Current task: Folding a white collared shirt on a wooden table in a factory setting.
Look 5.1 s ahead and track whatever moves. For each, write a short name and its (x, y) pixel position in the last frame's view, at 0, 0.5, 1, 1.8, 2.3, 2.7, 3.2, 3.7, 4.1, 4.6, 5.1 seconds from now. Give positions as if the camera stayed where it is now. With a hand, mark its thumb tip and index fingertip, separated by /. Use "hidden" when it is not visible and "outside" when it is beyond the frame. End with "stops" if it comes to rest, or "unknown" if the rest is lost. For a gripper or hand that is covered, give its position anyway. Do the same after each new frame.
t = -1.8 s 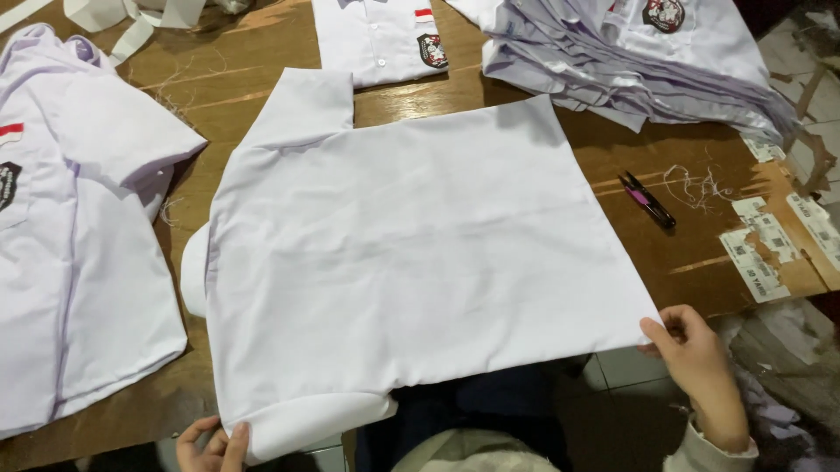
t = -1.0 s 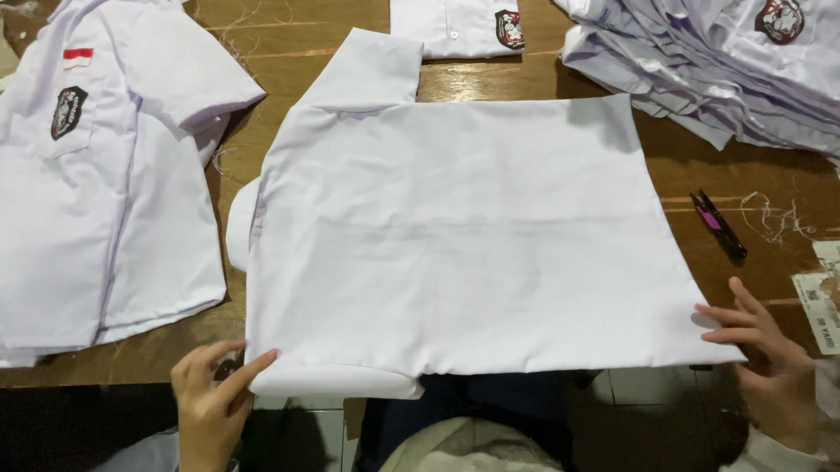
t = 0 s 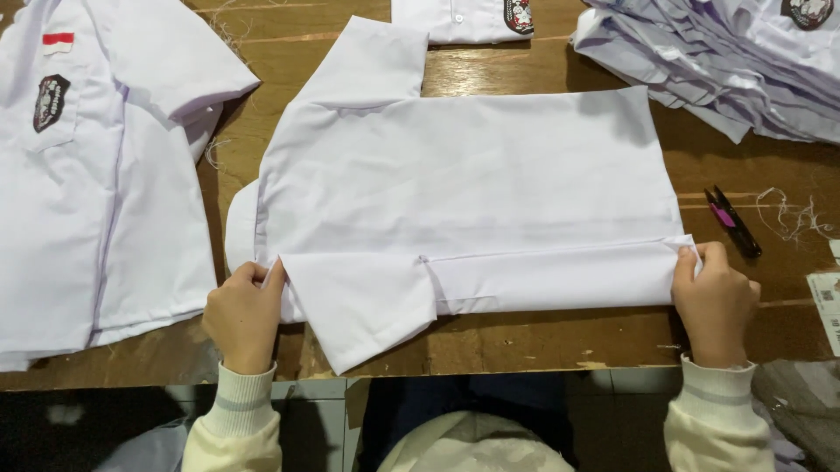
left hand: (278, 262)/(269, 295) (288, 303)/(286, 276) (364, 300)/(360, 255) (304, 334)/(336, 316) (306, 179)/(305, 172) (311, 225)/(299, 225) (288, 212)/(271, 212) (308, 202)/(297, 215) (310, 199)/(310, 185) (318, 186)/(319, 160) (340, 219)/(336, 195)
right hand: (686, 251)/(692, 262) (650, 261)/(689, 243) (518, 297)/(526, 246) (621, 274)/(647, 231) (620, 271)/(644, 232) (634, 251)/(638, 228) (646, 233)/(657, 228) (631, 238)/(635, 226) (638, 232)/(647, 231) (635, 226)/(651, 220) (608, 234)/(642, 195)

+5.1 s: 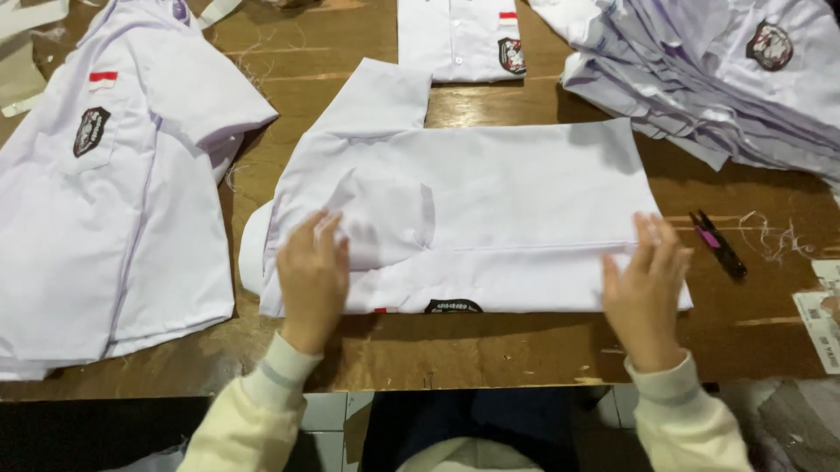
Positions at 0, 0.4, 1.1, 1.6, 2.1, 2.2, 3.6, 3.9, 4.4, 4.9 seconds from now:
left hand: (347, 240)/(344, 218) (424, 304)/(437, 274) (301, 313)/(296, 281) (274, 309)/(265, 312) (265, 306)/(262, 316) (263, 309)/(260, 322) (361, 314)/(325, 271) (358, 316)/(321, 271) (358, 307)/(334, 269) (455, 323)/(452, 286)
right hand: (598, 256)/(627, 219) (427, 322)/(432, 272) (621, 303)/(640, 267) (673, 308)/(686, 303) (680, 306)/(689, 301) (692, 310)/(699, 301) (611, 294)/(637, 250) (610, 295)/(642, 251) (590, 286)/(629, 249) (459, 329)/(456, 284)

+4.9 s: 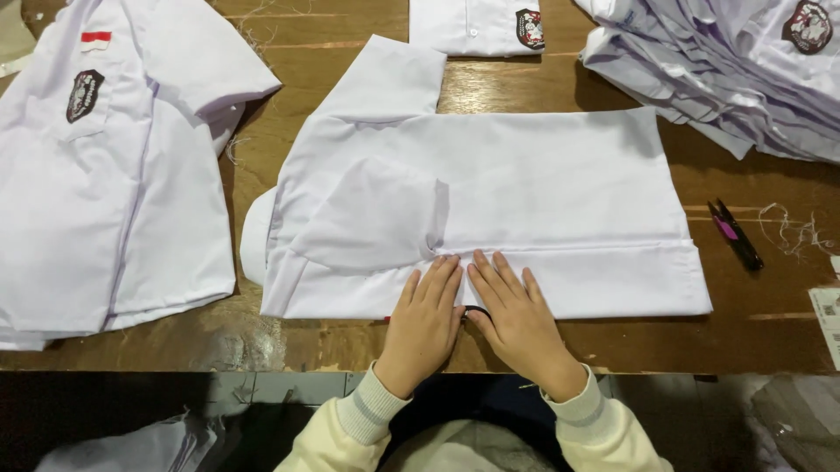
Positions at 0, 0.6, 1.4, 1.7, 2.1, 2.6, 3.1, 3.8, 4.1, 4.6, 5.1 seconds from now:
left hand: (463, 306)/(461, 268) (460, 308)/(454, 275) (455, 310)/(450, 260) (457, 311)/(450, 262) (430, 310)/(430, 265) (322, 298)/(303, 259) (321, 294)/(293, 258) (346, 175)/(330, 203) (358, 186)/(339, 190) (344, 196)/(363, 178) (380, 207)/(386, 194)
right hand: (467, 312)/(466, 267) (468, 309)/(471, 265) (468, 307)/(467, 263) (477, 309)/(485, 262) (619, 284)/(653, 247) (620, 284)/(654, 248) (620, 283)/(653, 248) (450, 196)/(454, 185) (431, 186)/(438, 182) (433, 188)/(446, 184) (395, 231)/(390, 199)

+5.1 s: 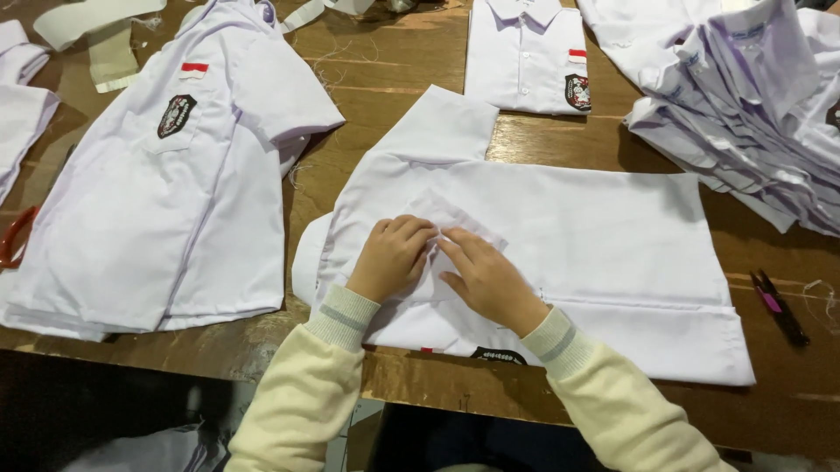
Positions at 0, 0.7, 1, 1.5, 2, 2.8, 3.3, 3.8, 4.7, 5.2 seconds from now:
left hand: (426, 244)/(433, 233) (406, 208)/(408, 192) (409, 206)/(406, 201) (355, 158)/(359, 159) (290, 153)/(285, 136) (448, 232)/(441, 205) (418, 207)/(418, 182) (377, 219)/(378, 208) (369, 261)/(373, 238) (368, 278)/(366, 261)
right hand: (440, 269)/(439, 238) (442, 278)/(442, 239) (442, 277)/(443, 238) (441, 276)/(441, 238) (440, 277)/(442, 237) (438, 277)/(445, 240) (473, 252)/(501, 224) (484, 250)/(500, 240) (454, 305)/(464, 296) (455, 327)/(465, 318)

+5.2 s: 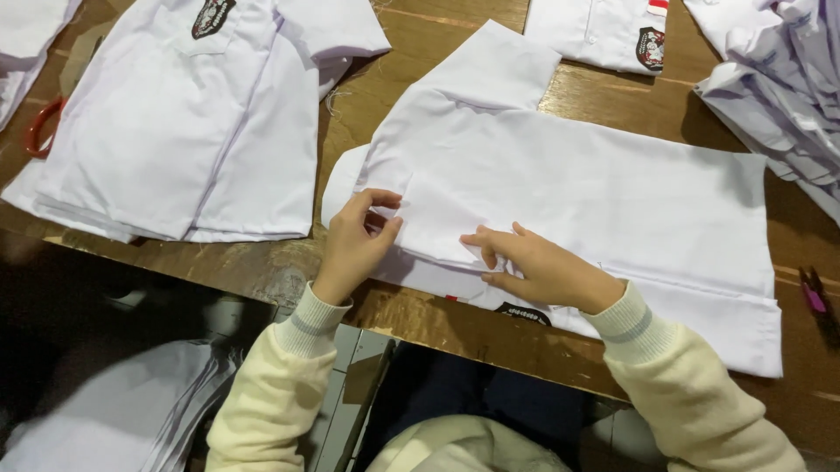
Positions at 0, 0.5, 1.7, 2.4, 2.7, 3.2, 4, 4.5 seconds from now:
left hand: (398, 218)/(398, 200) (393, 239)/(397, 216) (402, 194)/(394, 174) (409, 188)/(404, 178) (408, 191)/(411, 172) (446, 244)/(457, 203) (440, 232)/(425, 186) (444, 235)/(413, 183)
right hand: (483, 279)/(494, 271) (485, 290)/(492, 286) (464, 261)/(462, 233) (451, 274)/(461, 224) (451, 273)/(462, 225) (451, 274)/(461, 226) (452, 274)/(463, 226) (458, 275)/(479, 228)

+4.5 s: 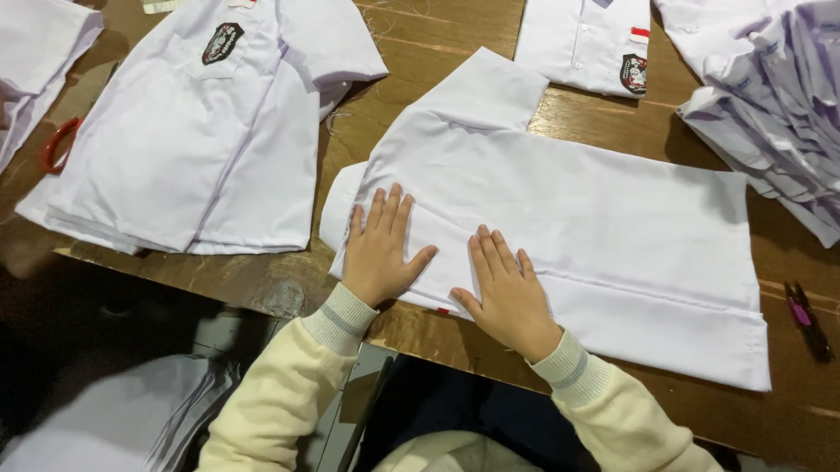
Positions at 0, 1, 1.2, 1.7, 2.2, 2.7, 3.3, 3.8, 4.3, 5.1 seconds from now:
white collared shirt: (528, 235) (531, 234) (531, 234) (535, 236) (535, 239) (534, 250) (535, 254) (512, 256) stops
left hand: (437, 248)/(408, 198) (435, 228)/(430, 193) (429, 224)/(425, 189) (390, 259)/(413, 227) (370, 296)/(386, 279) (346, 291)/(365, 296) (403, 173)/(407, 169) (407, 112)/(392, 118) (412, 112)/(395, 121) (413, 113)/(395, 123)
right hand: (452, 287)/(472, 242) (451, 288)/(471, 242) (452, 288)/(471, 242) (575, 322)/(597, 254) (685, 384)/(679, 349) (724, 397)/(699, 373) (765, 267)/(757, 247) (728, 187)/(731, 193) (739, 181)/(739, 196) (667, 189)/(699, 175)

